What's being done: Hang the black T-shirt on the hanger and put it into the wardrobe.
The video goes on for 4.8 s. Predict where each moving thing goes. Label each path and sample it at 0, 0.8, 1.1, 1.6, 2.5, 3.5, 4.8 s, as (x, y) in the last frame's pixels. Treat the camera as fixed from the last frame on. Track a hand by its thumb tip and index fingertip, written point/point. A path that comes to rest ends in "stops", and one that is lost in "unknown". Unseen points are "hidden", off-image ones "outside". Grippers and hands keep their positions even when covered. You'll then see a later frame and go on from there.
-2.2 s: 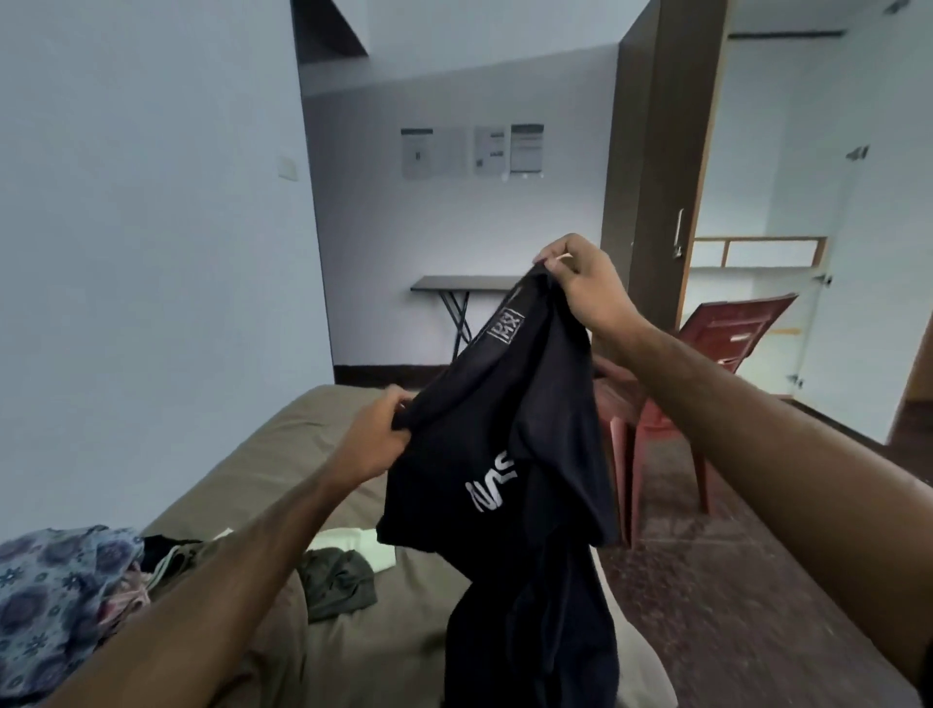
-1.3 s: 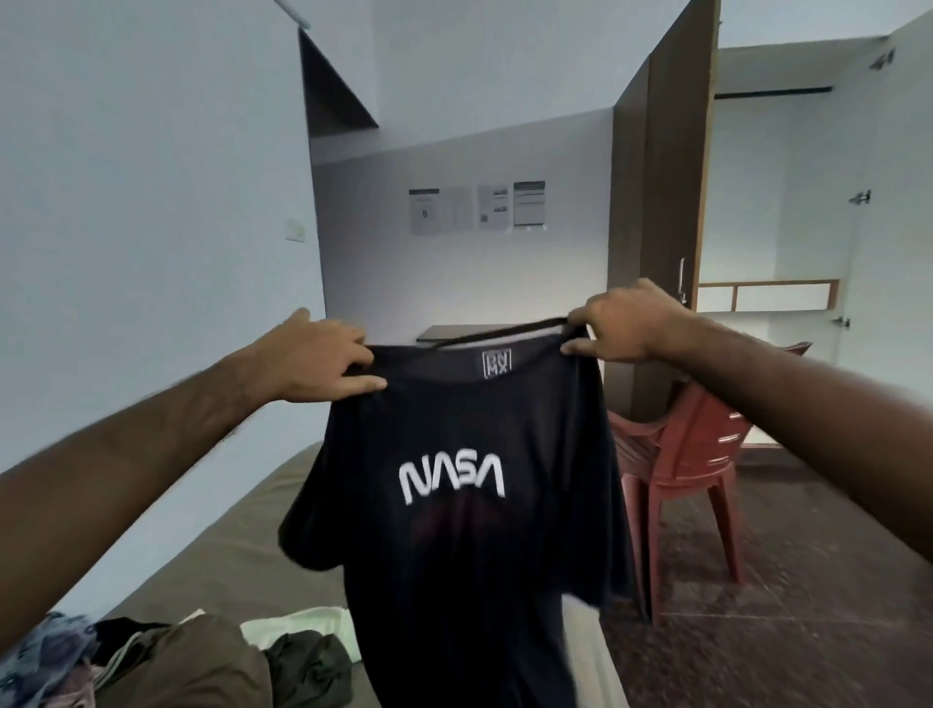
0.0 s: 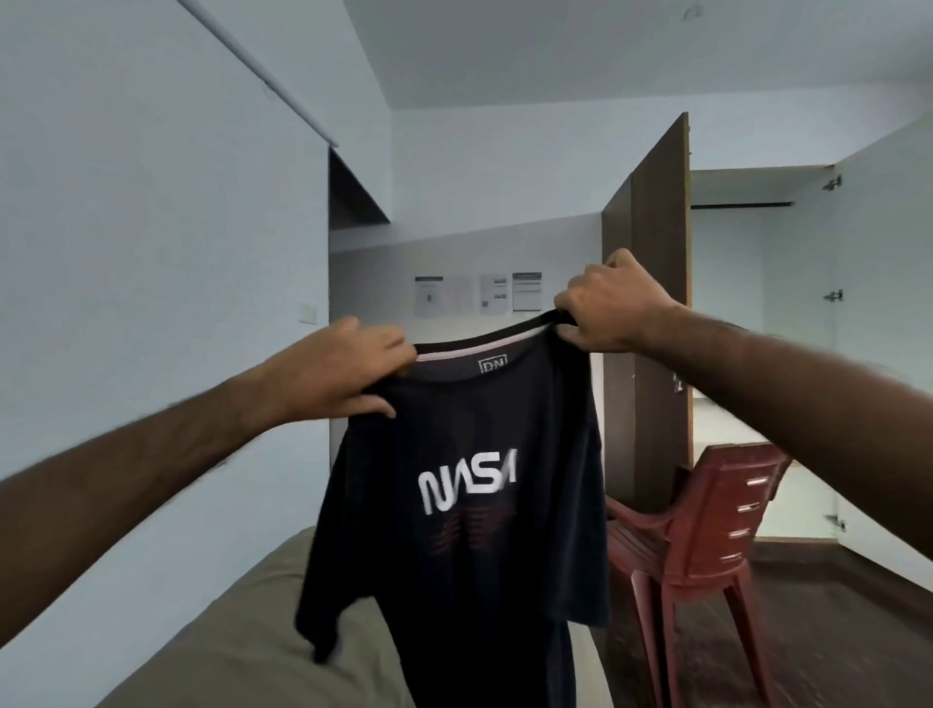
black NASA T-shirt: (469, 533) (447, 513) (484, 528) (526, 553) (418, 509) (436, 670) outside
left hand: (395, 413)/(392, 376) (371, 338)/(366, 332) (398, 387)/(392, 366) (424, 434)/(418, 418) (243, 218)/(262, 244) (366, 537)/(359, 530) outside
right hand: (558, 320)/(580, 316) (575, 316)/(558, 318) (569, 310)/(550, 291) (596, 299)/(581, 295) (570, 199)/(609, 240) (490, 512)/(502, 515) outside

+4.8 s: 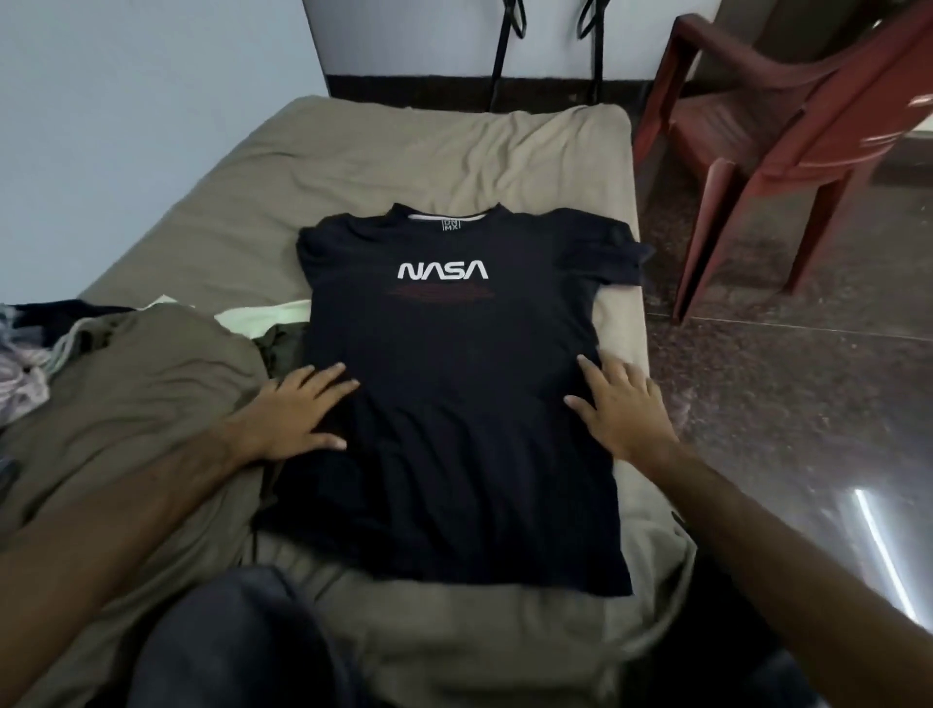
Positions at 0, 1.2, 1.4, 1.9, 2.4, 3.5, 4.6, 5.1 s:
black NASA T-shirt: (459, 394) (459, 394) (459, 394) (459, 394) (459, 394) (459, 394) (453, 342) (449, 336)
blue plastic hanger: hidden hidden hidden outside hidden (63, 408) (483, 131) (445, 177)
left hand: (350, 442)/(355, 376) (215, 525)/(247, 499) outside outside outside (123, 208)/(165, 237) (445, 242)/(434, 231) (440, 221)/(432, 212)
right hand: (566, 396)/(585, 360) (462, 503)/(467, 492) (229, 527)/(221, 520) outside unknown

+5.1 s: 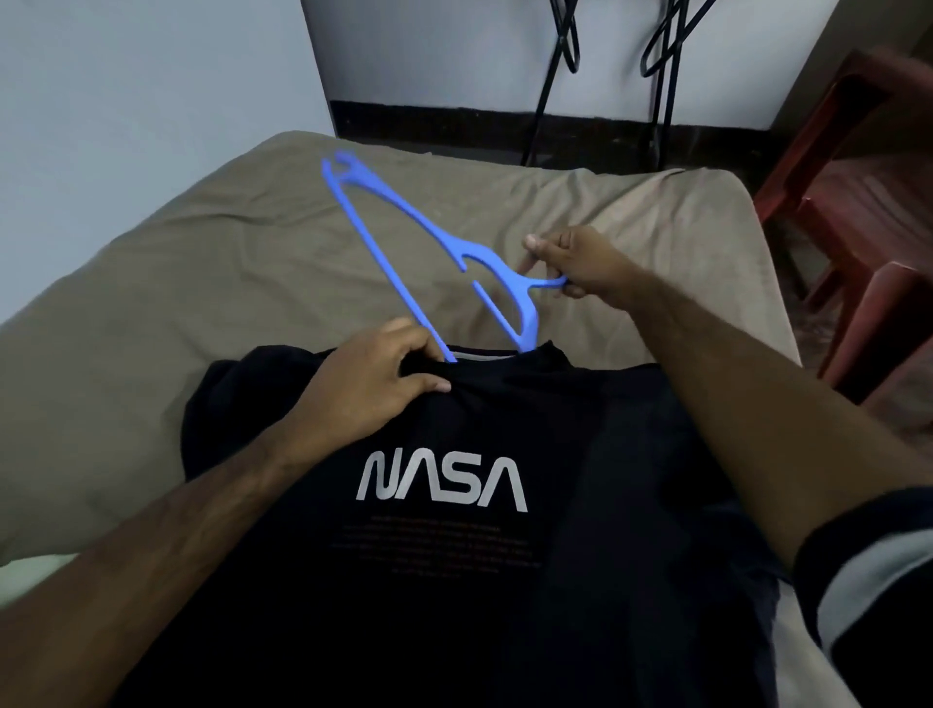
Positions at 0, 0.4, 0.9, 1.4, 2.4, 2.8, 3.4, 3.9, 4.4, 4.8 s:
blue plastic hanger: (466, 299) (482, 328) (502, 336) (491, 347) hidden hidden hidden hidden hidden hidden
left hand: (449, 384)/(437, 369) (446, 389)/(422, 377) (405, 359)/(392, 344) (390, 359)/(379, 352) unknown
right hand: (529, 232)/(525, 266) (518, 269)/(526, 293) (511, 270)/(533, 279) (564, 363)/(578, 359) unknown

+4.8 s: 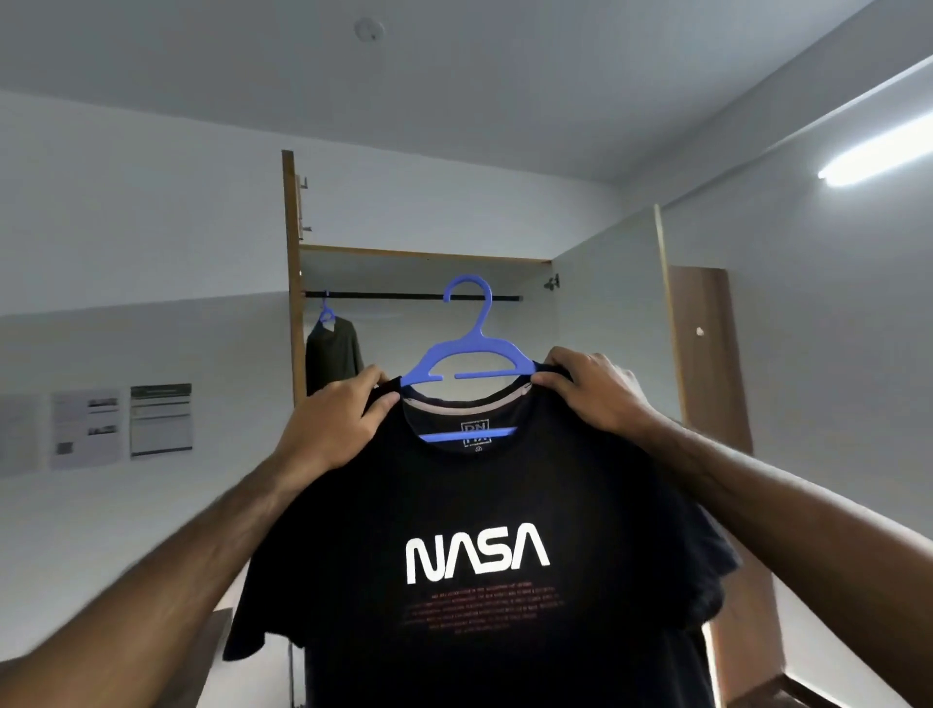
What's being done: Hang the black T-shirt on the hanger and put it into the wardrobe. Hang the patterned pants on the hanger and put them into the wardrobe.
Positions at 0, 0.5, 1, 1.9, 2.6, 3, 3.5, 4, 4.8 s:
black NASA T-shirt: (481, 577) (496, 474) (450, 433) (371, 392) (329, 375) (327, 379) (341, 394) (341, 394) hidden
blue plastic hanger: (471, 359) (485, 355) (446, 355) (384, 336) (345, 321) (341, 324) (350, 329) hidden hidden
left hand: (398, 389)/(388, 389) (444, 375)/(430, 380) (412, 370)/(404, 374) (373, 332)/(366, 329) (336, 316)/(336, 315) (334, 321)/(334, 319) (335, 366)/(329, 348) (364, 493)/(347, 475) outside
right hand: (532, 369)/(548, 380) (516, 361)/(522, 366) (466, 358)/(471, 362) (387, 341)/(387, 345) (336, 323)/(334, 325) (329, 322)/(327, 323) (336, 364)/(337, 348) (361, 486)/(346, 462) outside

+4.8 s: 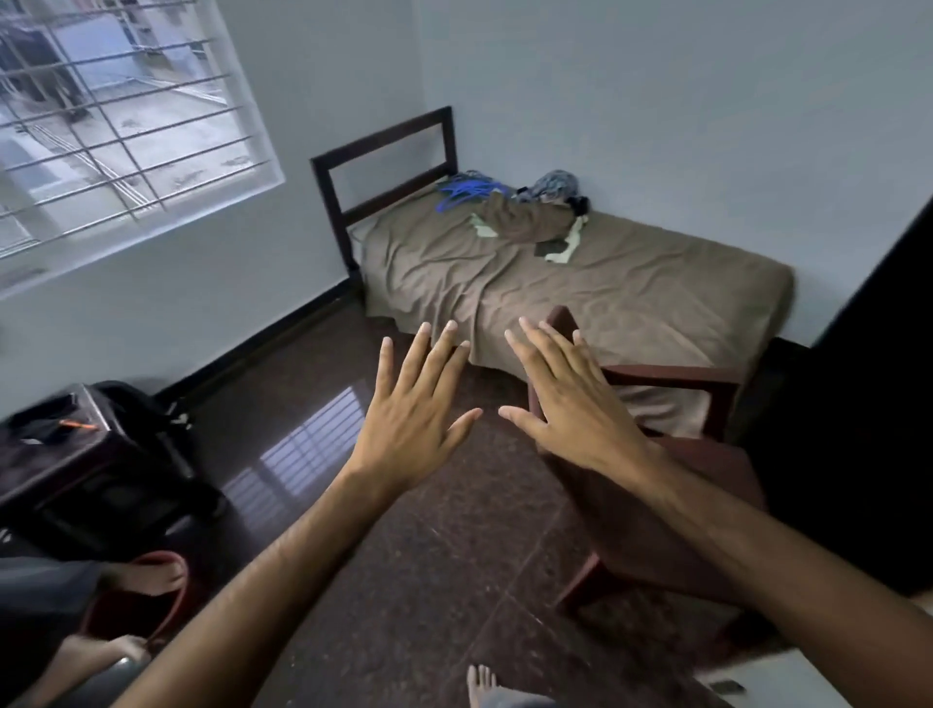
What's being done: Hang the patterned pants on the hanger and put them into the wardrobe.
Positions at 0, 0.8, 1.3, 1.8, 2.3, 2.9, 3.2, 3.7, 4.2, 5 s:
blue and purple patterned pants: (554, 185) (554, 185) (554, 185) (554, 185) (554, 185) (546, 196) (546, 209) (529, 206) (501, 248) (505, 271)
pink striped floral garment: hidden hidden hidden (550, 209) (550, 209) (550, 209) (550, 209) (550, 209) (537, 218) (512, 204)
left hand: (479, 409)/(459, 345) (331, 219)/(337, 194) (366, 170)/(373, 156) (425, 160)/(434, 159) (491, 175)/(496, 177) (536, 179)/(548, 171) (548, 187)/(554, 180) (510, 165)/(512, 167) (505, 209)/(512, 210) (492, 241)/(503, 245)
right hand: (503, 410)/(516, 332) (348, 230)/(369, 196) (384, 173)/(407, 163) (446, 170)/(464, 164) (513, 177)/(526, 184) (535, 188)/(548, 191) (542, 200)/(550, 197) (530, 177)/(527, 173) (502, 223)/(505, 224) (489, 245)/(490, 247)

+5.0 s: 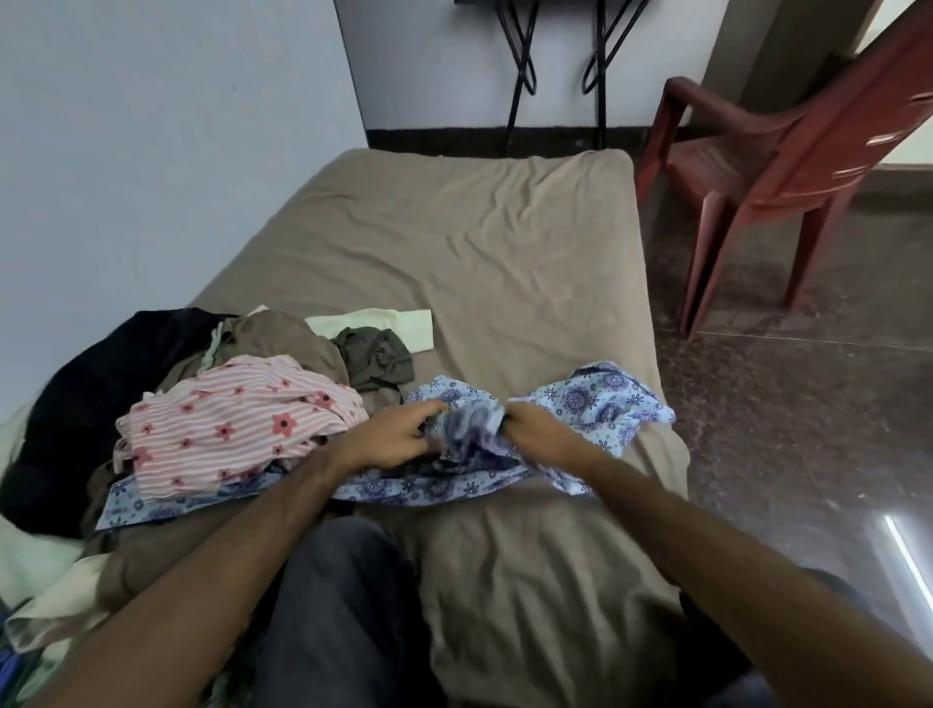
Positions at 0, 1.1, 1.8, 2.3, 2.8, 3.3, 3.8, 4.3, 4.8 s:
blue and purple patterned pants: (474, 435) (497, 84) outside hidden hidden hidden outside (523, 209) (530, 318)
left hand: (450, 443)/(452, 409) outside unknown

